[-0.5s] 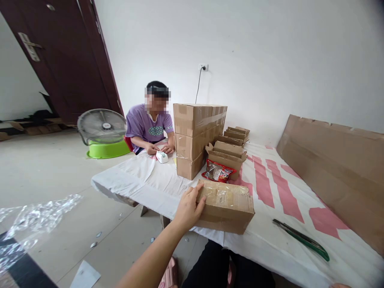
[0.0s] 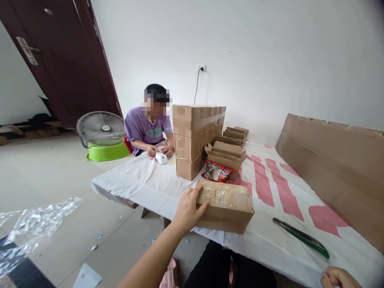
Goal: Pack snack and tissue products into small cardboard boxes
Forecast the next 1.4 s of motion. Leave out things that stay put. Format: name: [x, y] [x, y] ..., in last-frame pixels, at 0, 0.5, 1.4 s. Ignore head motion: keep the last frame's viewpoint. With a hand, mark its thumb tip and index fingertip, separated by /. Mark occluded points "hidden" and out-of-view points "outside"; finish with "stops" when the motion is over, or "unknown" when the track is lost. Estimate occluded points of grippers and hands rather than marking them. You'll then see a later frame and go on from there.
left hand: [206, 200]/[204, 185] [205, 198]/[202, 184] [201, 199]/[202, 197]

